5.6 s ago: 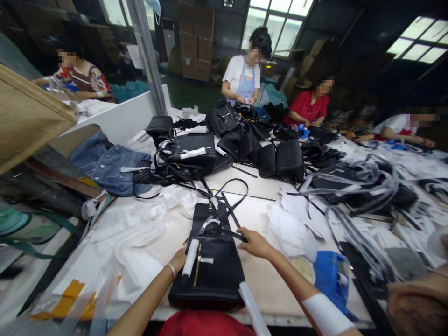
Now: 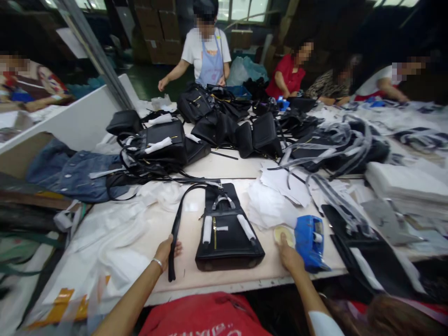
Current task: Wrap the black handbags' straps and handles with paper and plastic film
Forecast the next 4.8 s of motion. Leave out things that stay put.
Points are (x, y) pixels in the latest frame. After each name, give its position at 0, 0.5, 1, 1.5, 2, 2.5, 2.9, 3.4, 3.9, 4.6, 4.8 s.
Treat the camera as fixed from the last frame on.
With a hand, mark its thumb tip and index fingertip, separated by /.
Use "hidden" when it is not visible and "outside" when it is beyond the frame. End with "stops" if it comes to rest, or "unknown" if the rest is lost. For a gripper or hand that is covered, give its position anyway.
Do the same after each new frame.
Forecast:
clear plastic strap sleeving: hidden (118, 268) (126, 272) (122, 271) (129, 261) (137, 257) (128, 262) (132, 265) (130, 262) (132, 265) (133, 267)
left hand: (176, 237)/(180, 241) (142, 267)/(148, 258) (116, 279)/(123, 263) (111, 275)/(119, 264) (124, 256)/(133, 240) (136, 250)/(136, 252) (120, 245)/(123, 249) (130, 264)/(131, 264) (126, 262)/(127, 263) (131, 255)/(140, 250) (134, 266)/(141, 263)

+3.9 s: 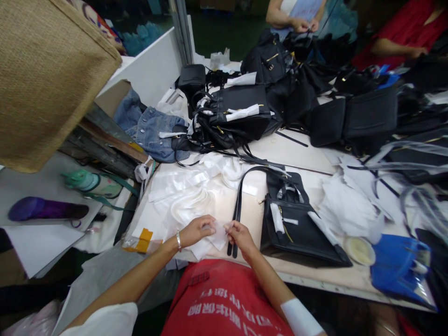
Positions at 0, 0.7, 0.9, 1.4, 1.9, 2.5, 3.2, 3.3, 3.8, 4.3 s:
clear plastic strap sleeving: (220, 233) (222, 237) (222, 239) (214, 239) (210, 241) (212, 240) (214, 239) (214, 238) (215, 238) (221, 237)
left hand: (215, 232)/(215, 233) (220, 227)/(222, 223) (221, 238)/(222, 234) (213, 233)/(211, 236) (213, 234)/(212, 235) (214, 233)/(211, 236) (214, 233)/(212, 236) (214, 234)/(212, 236) (214, 234)/(213, 236) (218, 235)/(217, 235)
right hand: (227, 228)/(228, 231) (229, 236)/(229, 241) (226, 233)/(226, 240) (235, 233)/(239, 238) (241, 232)/(242, 229) (235, 222)/(239, 224) (237, 221)/(239, 225) (238, 222)/(240, 225) (239, 223)/(241, 226) (231, 230)/(235, 232)

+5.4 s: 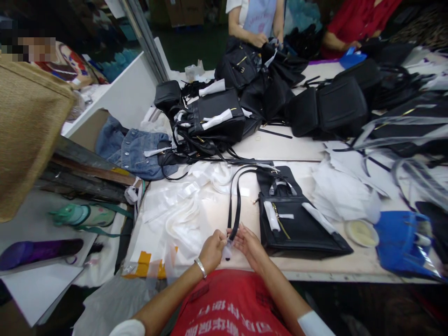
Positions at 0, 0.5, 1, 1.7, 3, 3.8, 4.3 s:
clear plastic strap sleeving: (227, 247) (228, 248) (231, 248) (222, 252) (215, 238) (220, 251) (217, 243)
left hand: (226, 240)/(226, 243) (227, 241)/(226, 243) (232, 240)/(231, 242) (213, 230)/(212, 240) (212, 238)/(211, 241) (217, 240)/(215, 243) (214, 232)/(215, 236)
right hand: (241, 227)/(235, 227) (237, 236)/(234, 236) (239, 239)/(238, 240) (243, 245)/(247, 245) (226, 231)/(226, 230) (232, 229)/(233, 230) (241, 211)/(240, 212)

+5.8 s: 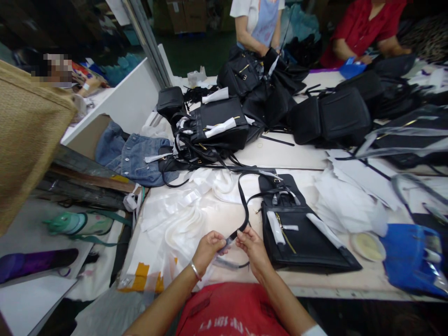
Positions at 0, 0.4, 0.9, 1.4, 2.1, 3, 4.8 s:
black handbag with gold zipper: (300, 231) (302, 228) (305, 227) (303, 228) (300, 228) (302, 241) (349, 243)
clear plastic strap sleeving: (225, 249) (229, 248) (236, 242) (232, 253) (227, 258) (232, 253) (356, 264)
left hand: (227, 241)/(224, 241) (230, 241)/(225, 242) (235, 238)/(234, 240) (230, 245)/(229, 248) (226, 250)/(226, 251) (229, 265)/(223, 254) unknown
right hand: (240, 233)/(241, 235) (242, 229)/(241, 234) (244, 233)/(239, 232) (240, 248)/(239, 248) (236, 256)/(236, 257) (248, 254)/(248, 256) outside

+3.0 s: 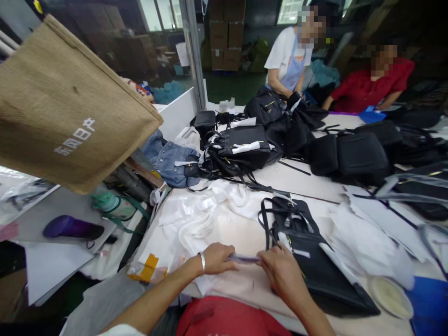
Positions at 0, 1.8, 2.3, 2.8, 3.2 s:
black handbag with gold zipper: (314, 259) (360, 267) (366, 278) (371, 289) (367, 292)
clear plastic strap sleeving: (243, 259) (366, 288) (340, 324) outside outside
right hand: (260, 261)/(259, 264) outside unknown

